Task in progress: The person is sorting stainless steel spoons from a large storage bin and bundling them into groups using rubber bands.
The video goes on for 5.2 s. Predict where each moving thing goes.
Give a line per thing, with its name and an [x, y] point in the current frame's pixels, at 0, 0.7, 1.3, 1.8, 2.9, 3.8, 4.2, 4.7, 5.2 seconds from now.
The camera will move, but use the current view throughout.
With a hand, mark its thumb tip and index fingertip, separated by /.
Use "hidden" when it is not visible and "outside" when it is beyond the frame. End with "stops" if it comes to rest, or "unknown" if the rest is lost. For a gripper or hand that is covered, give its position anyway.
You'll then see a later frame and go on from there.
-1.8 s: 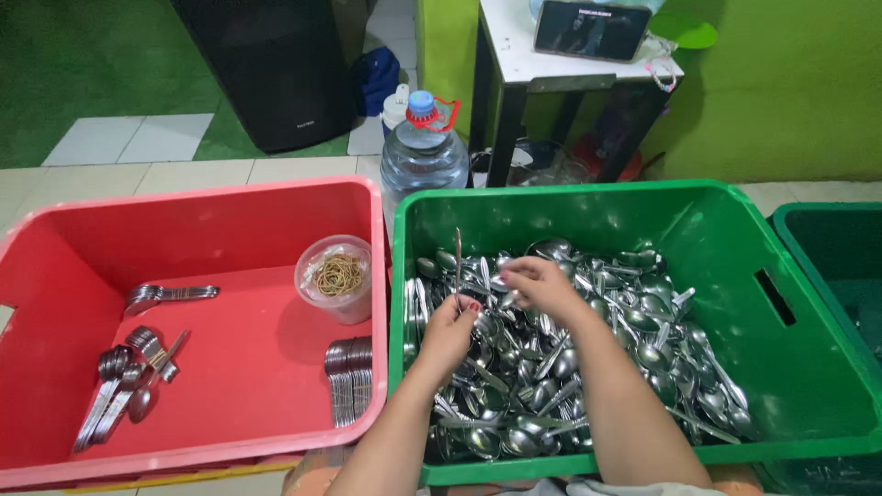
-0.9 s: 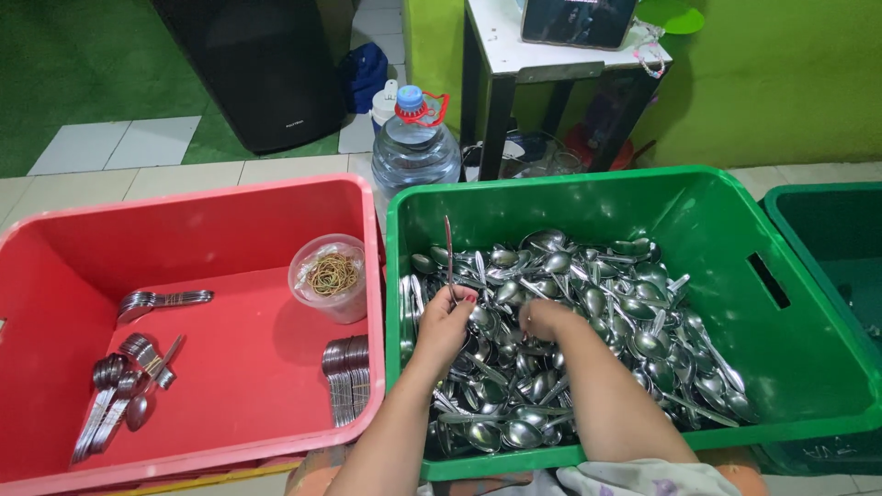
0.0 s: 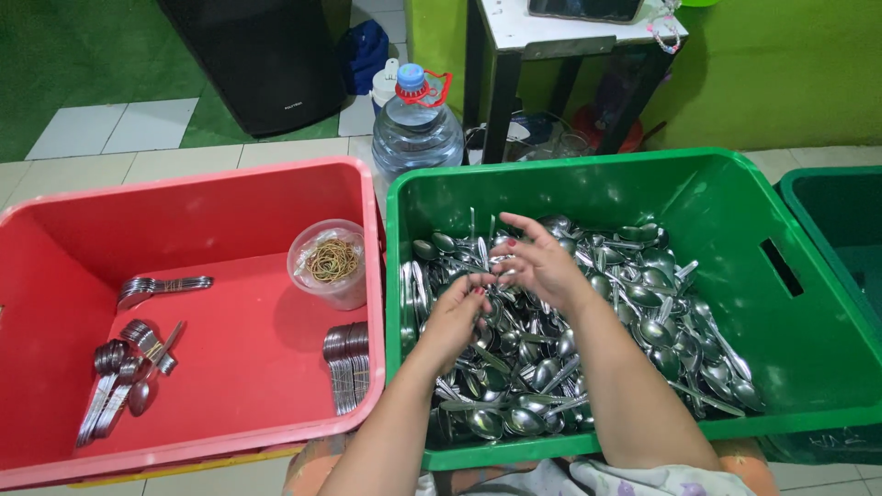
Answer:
bunch of steel spoons: [475, 262] [471, 259] [452, 258] [452, 259] [454, 261] [444, 260] [451, 262] [459, 261] [461, 259]
steel spoon: hidden hidden [491, 273] [462, 287] hidden hidden hidden hidden hidden
left hand: [478, 292]/[492, 281] [474, 291]/[487, 285] [467, 290]/[475, 282] [463, 282]/[475, 278] [470, 290]/[474, 279] [464, 289]/[463, 276] [466, 285]/[468, 276] [480, 289]/[476, 279] [482, 291]/[478, 280]
right hand: [506, 243]/[505, 214] [549, 308]/[555, 309] [506, 287]/[497, 287] [468, 311]/[464, 296] [507, 319]/[515, 321] [490, 310]/[476, 286] [509, 292]/[510, 289] [537, 311]/[557, 303] [539, 285]/[543, 288]

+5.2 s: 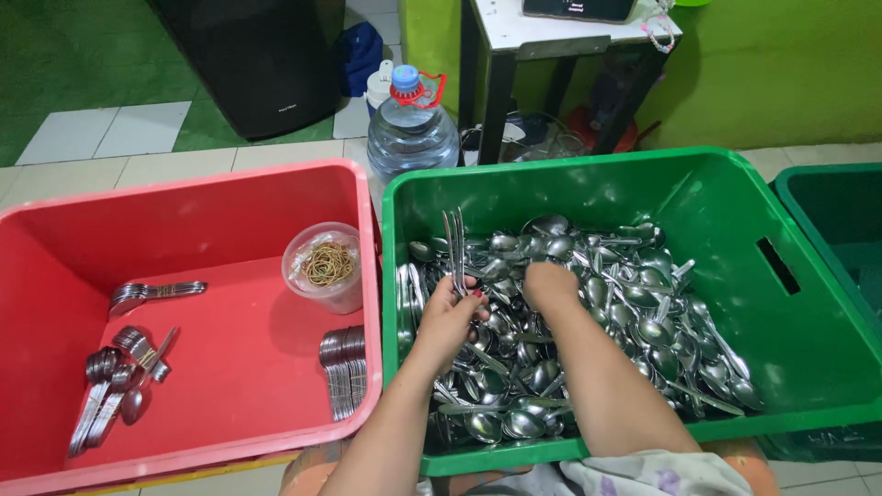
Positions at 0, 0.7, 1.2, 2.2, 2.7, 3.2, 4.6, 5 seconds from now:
bunch of steel spoons: [458, 262] [471, 269] [474, 264] [464, 257] [481, 264] [464, 256] [464, 254] [454, 256]
left hand: [478, 293]/[474, 283] [487, 303]/[488, 295] [490, 296]/[485, 280] [484, 293]/[480, 274] [498, 306]/[495, 288] [479, 285]/[479, 273] [481, 288]/[478, 272] [478, 288]/[471, 272]
right hand: [535, 287]/[540, 290] [528, 223]/[539, 233] [531, 287]/[530, 288] [514, 243]/[512, 240] [507, 226]/[507, 211] [505, 314]/[501, 310] [506, 326]/[515, 328] [549, 276]/[555, 284]

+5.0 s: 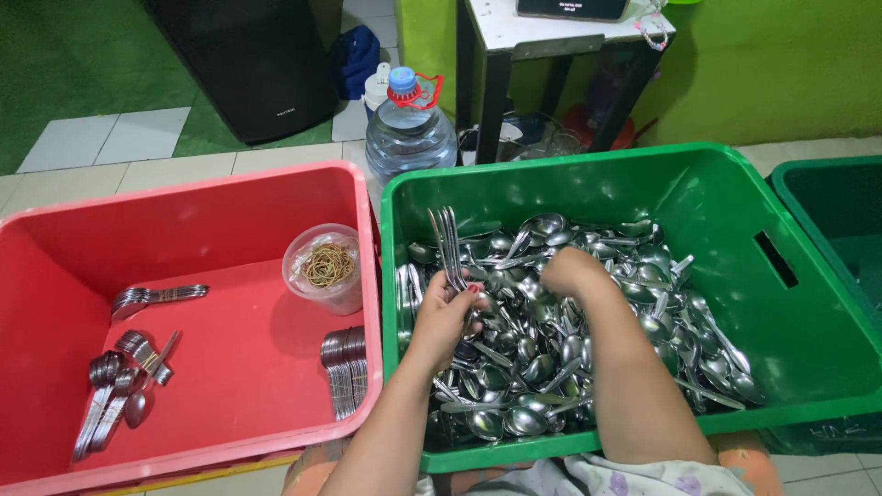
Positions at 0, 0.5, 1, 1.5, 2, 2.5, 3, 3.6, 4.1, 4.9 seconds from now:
bunch of steel spoons: [451, 258] [444, 260] [446, 257] [450, 255] [456, 258] [465, 259] [459, 259] [445, 258] [447, 257] [427, 260]
steel spoon: hidden hidden hidden hidden hidden hidden hidden [504, 276] [563, 219] hidden
left hand: [474, 289]/[468, 273] [471, 282]/[461, 272] [470, 287]/[461, 272] [474, 288]/[464, 272] [479, 291]/[470, 273] [487, 299]/[477, 277] [485, 302]/[473, 276] [475, 294]/[462, 271] [474, 295]/[460, 272] [449, 283]/[445, 269]
right hand: [547, 276]/[553, 283] [489, 305]/[485, 290] [498, 357]/[504, 344] [504, 317]/[508, 317] [513, 222]/[503, 223] [505, 253]/[507, 255] [530, 315]/[531, 313] [510, 237]/[503, 229] [568, 211]/[572, 204] [445, 307]/[450, 288]

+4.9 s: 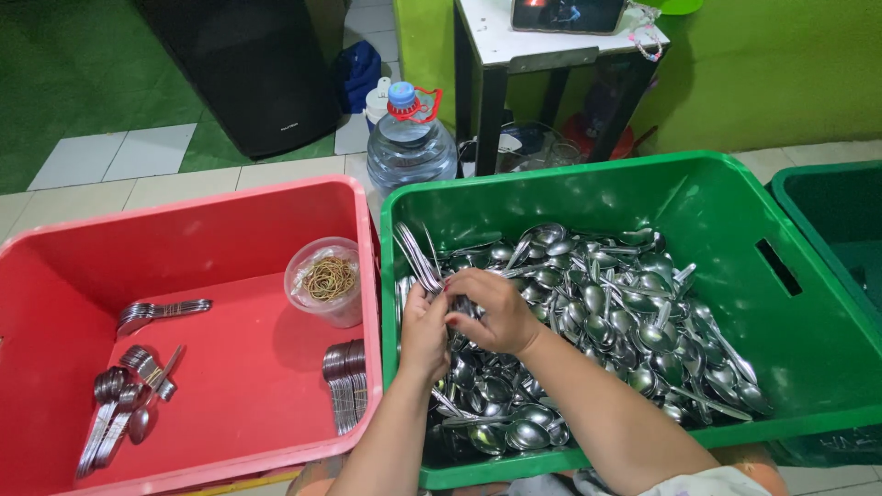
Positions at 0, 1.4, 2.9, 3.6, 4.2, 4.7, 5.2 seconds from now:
bunch of steel spoons: [425, 271] [450, 267] [453, 264] [441, 263] [435, 263] [450, 268] [450, 266]
steel spoon: hidden hidden hidden hidden [499, 266] [469, 257] hidden
left hand: [447, 294]/[443, 280] [481, 309]/[466, 282] [476, 298]/[467, 284] [469, 296]/[459, 274] [469, 297]/[450, 275] [482, 309]/[466, 283] [480, 307]/[465, 286]
right hand: [440, 319]/[447, 300] [484, 321]/[487, 306] [494, 308]/[483, 299] [499, 362]/[507, 356] [499, 262]/[493, 269] [468, 274]/[469, 275] [479, 286]/[481, 285]

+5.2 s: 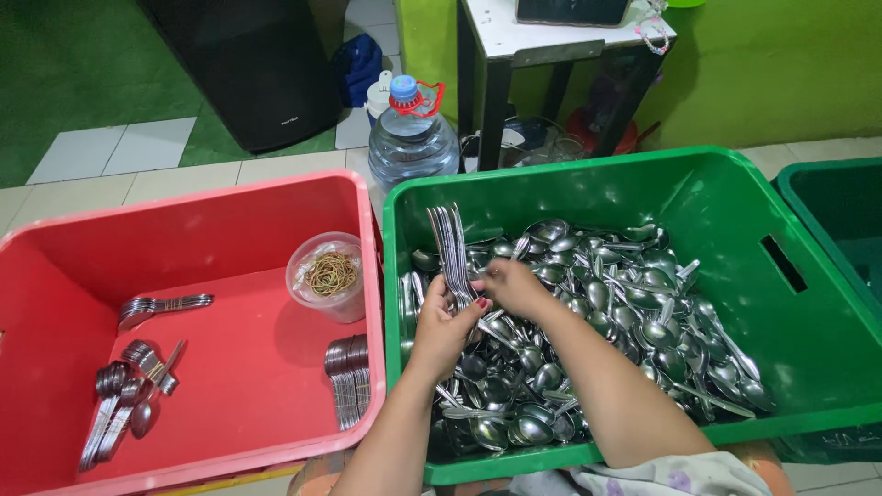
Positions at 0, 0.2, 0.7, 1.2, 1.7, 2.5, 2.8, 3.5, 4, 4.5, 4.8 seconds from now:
right hand: [482, 281]/[483, 280] [493, 344]/[501, 334] [517, 343]/[508, 338] [505, 260]/[496, 261] [480, 251]/[474, 239] [532, 299]/[550, 301] [543, 309]/[547, 311] [497, 273]/[504, 207] [488, 260]/[481, 243] [524, 313]/[531, 305] [541, 319]/[548, 322]

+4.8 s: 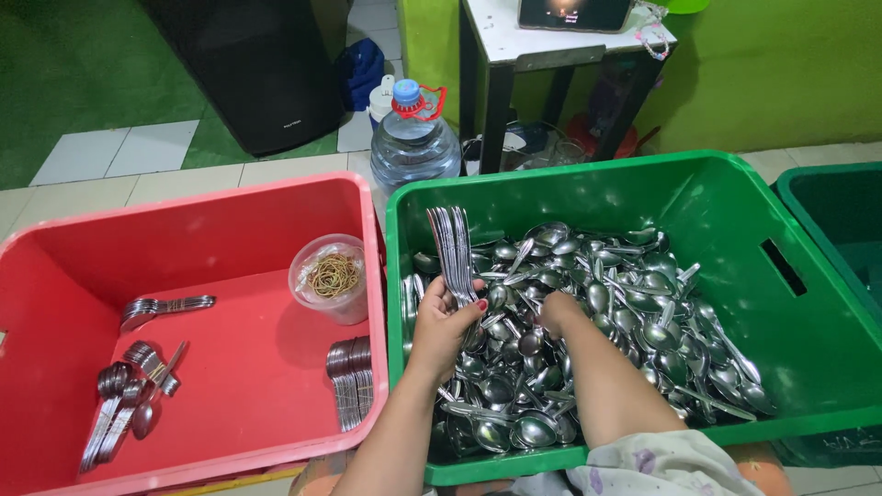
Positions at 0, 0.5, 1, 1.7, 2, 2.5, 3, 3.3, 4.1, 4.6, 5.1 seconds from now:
bunch of steel spoons: [455, 260] [460, 261] [457, 259] [474, 269] [477, 264] [452, 264] [453, 262] [451, 263] [464, 266] [456, 263] [455, 263]
steel spoon: hidden [539, 304] [515, 264] [487, 271] hidden hidden hidden hidden hidden hidden hidden
steel spoon: hidden hidden hidden hidden hidden hidden hidden [520, 287] [476, 268] hidden hidden
left hand: [487, 303]/[469, 279] [492, 309]/[472, 280] [486, 300]/[475, 277] [506, 324]/[486, 292] [497, 314]/[487, 291] [489, 305]/[472, 278] [492, 308]/[472, 279] [491, 303]/[471, 277] [496, 317]/[480, 289] [485, 301]/[473, 282] [485, 303]/[474, 283]
right hand: [544, 323]/[551, 326] [535, 292]/[534, 276] [518, 259]/[512, 257] [486, 290]/[478, 255] [500, 266]/[491, 256] [521, 318]/[538, 325] [535, 332]/[539, 330] [525, 307]/[525, 311] [485, 271]/[487, 281] [538, 321]/[548, 312] [551, 319]/[559, 315]

